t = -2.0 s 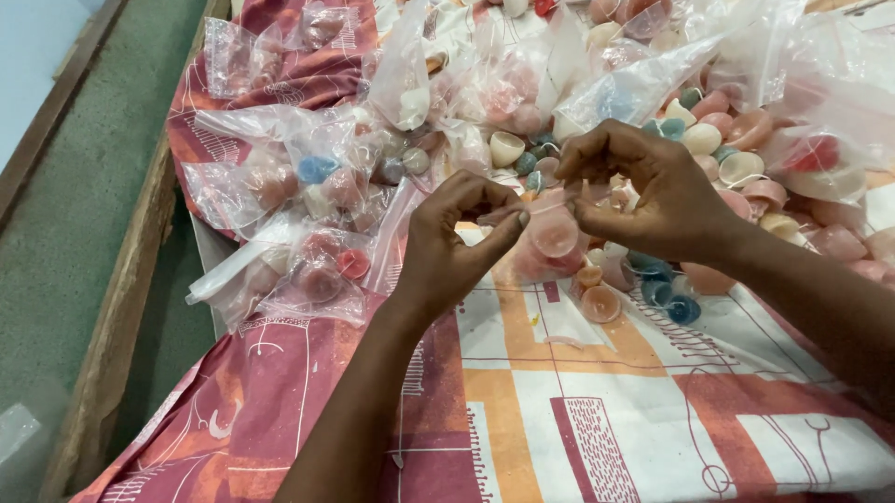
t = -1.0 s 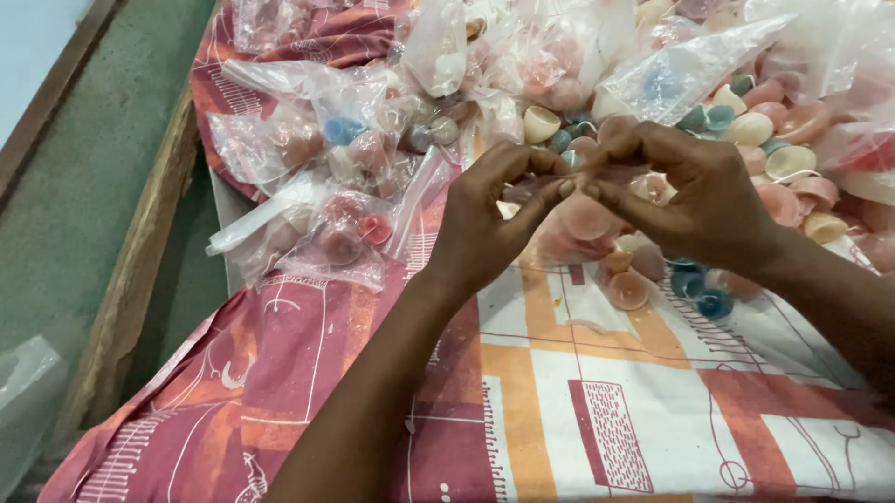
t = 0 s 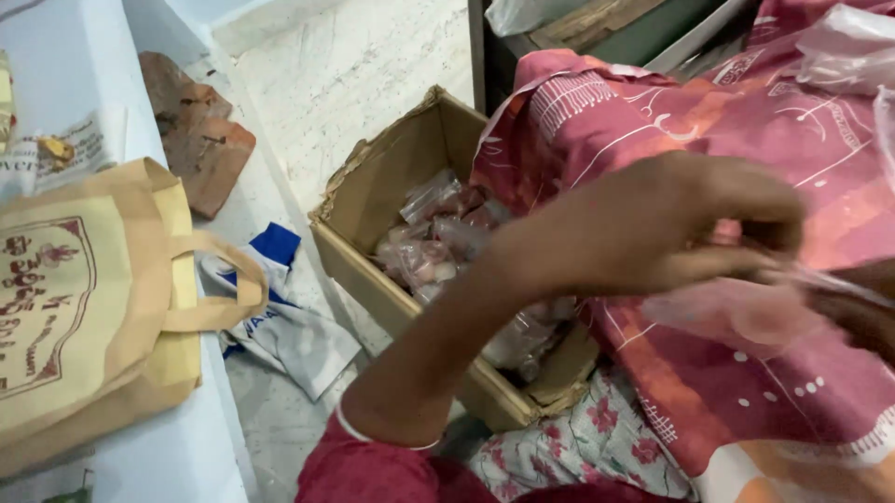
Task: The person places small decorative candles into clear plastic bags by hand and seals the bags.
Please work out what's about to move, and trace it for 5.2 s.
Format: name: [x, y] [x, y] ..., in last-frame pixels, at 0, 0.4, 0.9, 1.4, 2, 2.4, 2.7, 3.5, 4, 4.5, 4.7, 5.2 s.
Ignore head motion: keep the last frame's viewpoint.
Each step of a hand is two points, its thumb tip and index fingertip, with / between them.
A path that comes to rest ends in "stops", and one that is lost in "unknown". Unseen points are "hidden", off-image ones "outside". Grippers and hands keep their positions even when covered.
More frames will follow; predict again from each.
clear bag of pink candles: [748, 307] [524, 280] hidden hidden hidden hidden hidden hidden hidden hidden hidden hidden
left hand: [784, 228]/[794, 189] [512, 289]/[527, 264] [781, 307]/[811, 280] outside outside outside outside outside outside outside outside outside
right hand: [808, 279]/[795, 244] [598, 290]/[586, 249] outside outside outside outside outside outside outside outside outside outside

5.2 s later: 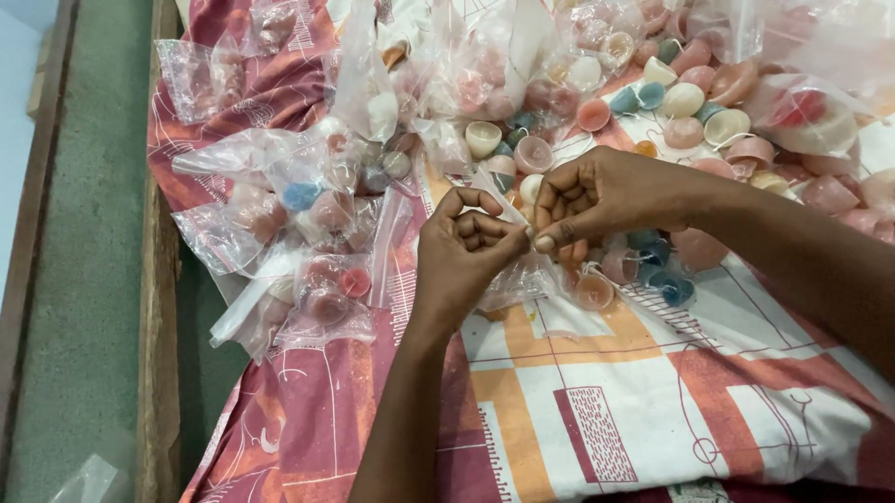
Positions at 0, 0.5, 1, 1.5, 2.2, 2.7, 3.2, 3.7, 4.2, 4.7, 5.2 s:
clear zip bag with blue candle: [515, 258] [531, 266] [521, 230] [516, 238] [484, 255] [464, 254] [485, 249] [473, 242] [459, 253] [433, 230] [469, 229]
small cream candle: [533, 189] [533, 189] [533, 189] [593, 210] [467, 301] hidden hidden hidden hidden [467, 245] [509, 281]
left hand: [522, 230]/[498, 209] [531, 245]/[514, 224] [483, 243]/[467, 203] [483, 237]/[460, 173] [482, 246]/[454, 160] [440, 208]/[419, 159] [472, 222]/[473, 182] [425, 202]/[424, 171] [413, 209]/[409, 216] [380, 206]/[380, 208] [441, 218]/[420, 192]
right hand: [545, 246]/[545, 240] [555, 249]/[554, 254] [578, 192]/[587, 192] [580, 224]/[566, 195] [522, 260]/[506, 232] [543, 224]/[540, 242] [597, 169]/[587, 151] [539, 187]/[552, 173] [531, 208]/[525, 189] [519, 208]/[498, 191] [512, 145]/[497, 155]

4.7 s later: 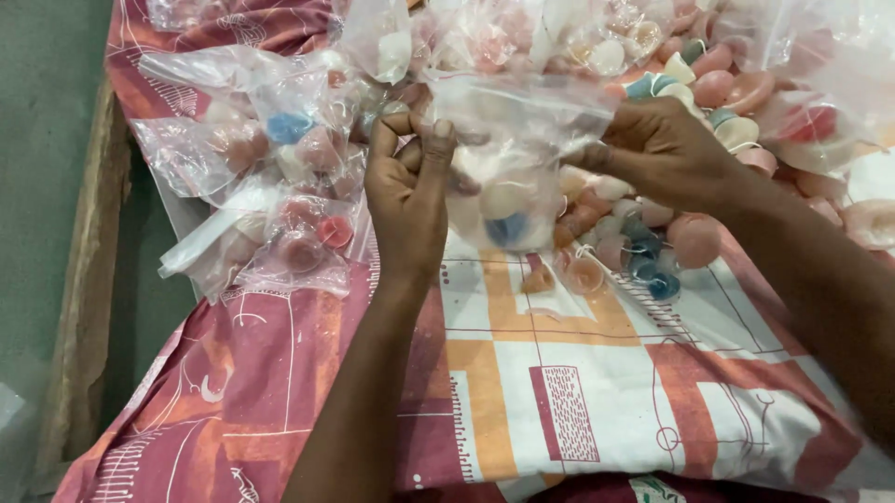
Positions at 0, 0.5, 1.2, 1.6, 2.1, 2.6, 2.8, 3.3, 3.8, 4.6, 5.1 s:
clear zip bag with blue candle: [510, 161] [552, 165] [570, 163] [590, 182] [585, 199] [566, 187] [568, 181] [574, 172] [572, 172] [577, 181] [576, 183]
small cream candle: [503, 200] [544, 243] [552, 244] [554, 253] [555, 250] [545, 252] [543, 248] [545, 248] [544, 247] hidden hidden
round pink candle: [717, 183] [717, 183] [690, 181] [660, 107] [571, 135] [522, 216] [527, 216] stops
left hand: [442, 129]/[436, 133] [507, 155]/[484, 125] [512, 165]/[497, 161] [548, 191]/[542, 180] [560, 190]/[558, 183] [516, 162]/[494, 137] [503, 159]/[467, 109] [489, 153]/[480, 127] [490, 152]/[472, 130] [513, 166]/[495, 139] [527, 169]/[515, 139]
right hand: [578, 168]/[554, 148] [607, 91]/[575, 105] [677, 207]/[640, 154] [655, 130]/[655, 77] [585, 182]/[618, 140] [629, 147]/[642, 109] [635, 120]/[643, 102] [664, 90]/[671, 46] [652, 90]/[666, 59] [642, 106]/[641, 90] [625, 120]/[614, 98]

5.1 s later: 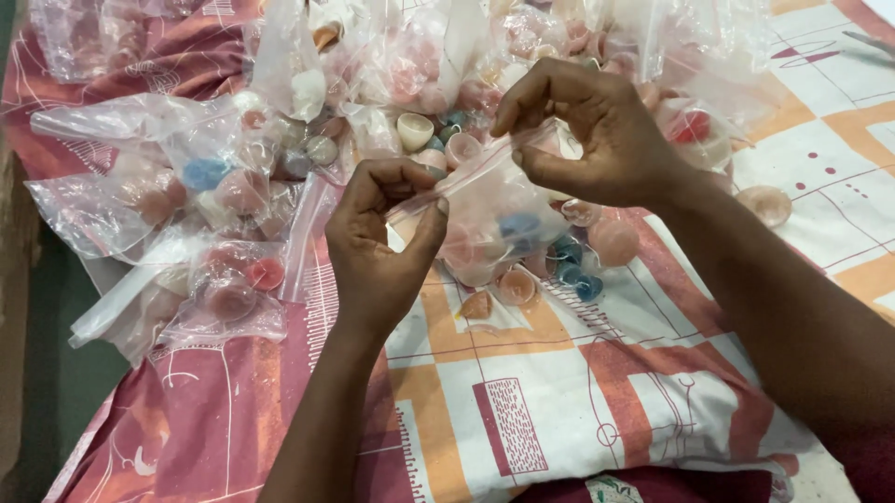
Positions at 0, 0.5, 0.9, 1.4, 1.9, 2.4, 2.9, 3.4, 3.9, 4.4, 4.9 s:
clear zip bag with blue candle: [487, 212] [485, 216] [482, 220] [479, 223] [476, 223] [488, 195] [398, 358] outside hidden hidden hidden
clear bag with red and cream candles: [695, 134] [695, 134] [695, 134] [695, 134] [695, 134] [695, 134] [695, 134] [695, 134] [695, 134] [703, 91] [717, 53]
round pink candle: [461, 246] [461, 250] hidden hidden hidden [462, 245] [388, 407] outside hidden hidden hidden
left hand: [441, 203]/[424, 177] [444, 202]/[427, 174] [454, 202]/[431, 165] [458, 199]/[436, 164] [466, 199]/[440, 155] [447, 189]/[440, 172] [320, 393]/[309, 358] outside [359, 449]/[355, 385] [546, 172]/[547, 159] [528, 171]/[530, 159]
right hand: [522, 152]/[509, 133] [508, 166]/[497, 153] [503, 176]/[489, 156] [492, 191]/[479, 171] [485, 194]/[472, 164] [497, 199]/[472, 132] [424, 335]/[422, 322] outside [377, 332]/[354, 327] [667, 132]/[664, 55] [699, 95]/[713, 45]

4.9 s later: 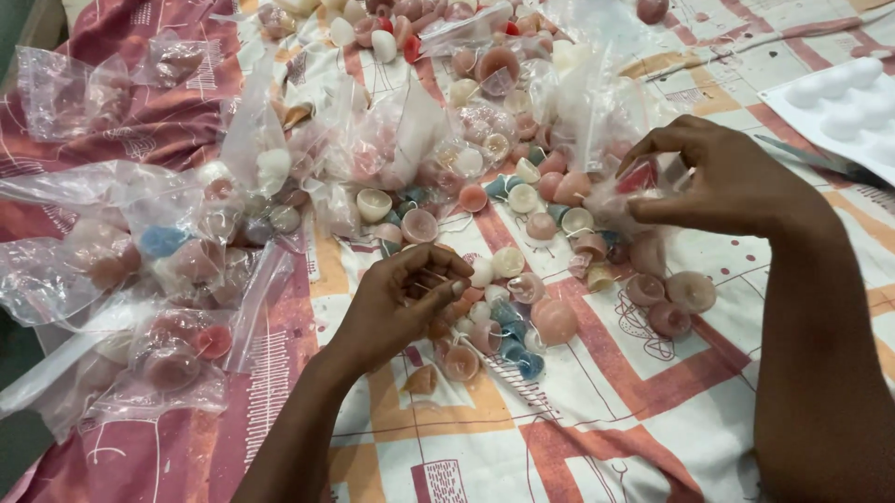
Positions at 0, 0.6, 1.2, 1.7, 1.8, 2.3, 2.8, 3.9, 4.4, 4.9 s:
clear bag with red and cream candles: [640, 189] [502, 277] [463, 259] [483, 279] [492, 279] [337, 499] outside hidden hidden hidden
clear bag of pink and white candles: [447, 168] [447, 168] [447, 168] [447, 168] [447, 168] [447, 168] [447, 168] [447, 168] [447, 168] [456, 198]
left hand: [461, 289]/[465, 275] [487, 299]/[477, 246] [451, 283]/[448, 229] [453, 279]/[441, 262] [461, 278]/[451, 269] [332, 453]/[335, 434] outside [360, 289]/[346, 251] [414, 259]/[407, 228] [415, 261]/[408, 233]
right hand: [629, 221]/[641, 173] [540, 286]/[500, 208] [526, 274]/[512, 231] [517, 234]/[500, 218] [523, 221]/[505, 213] [427, 501]/[350, 431] outside [451, 210]/[454, 178] [489, 201]/[491, 184] [472, 219]/[467, 187]

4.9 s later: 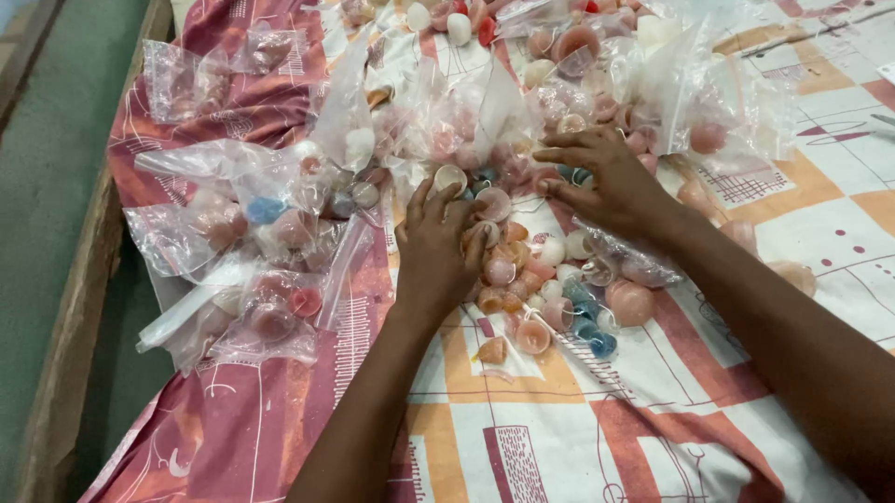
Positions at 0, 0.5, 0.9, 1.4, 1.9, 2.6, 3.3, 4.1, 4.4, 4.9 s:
clear bag of pink and white candles: [529, 170] [531, 231] [535, 275] [491, 271] [500, 278] [495, 281] [501, 286] [492, 296] [491, 297] [497, 295]
left hand: [483, 233]/[478, 206] [493, 213]/[488, 179] [493, 264]/[498, 245] [454, 235]/[450, 230] [460, 242]/[458, 222] [463, 246]/[461, 238] [483, 247]/[474, 238] [483, 247]/[473, 237] [482, 251]/[473, 243] [474, 248]/[464, 243]
right hand: [540, 193]/[535, 163] [560, 186]/[548, 180] [532, 249]/[503, 206] [502, 236]/[484, 232] [511, 224]/[508, 226] [514, 233]/[511, 230] [509, 242]/[507, 239] [509, 245]/[511, 237] [507, 247]/[511, 239] [523, 238]/[526, 231]

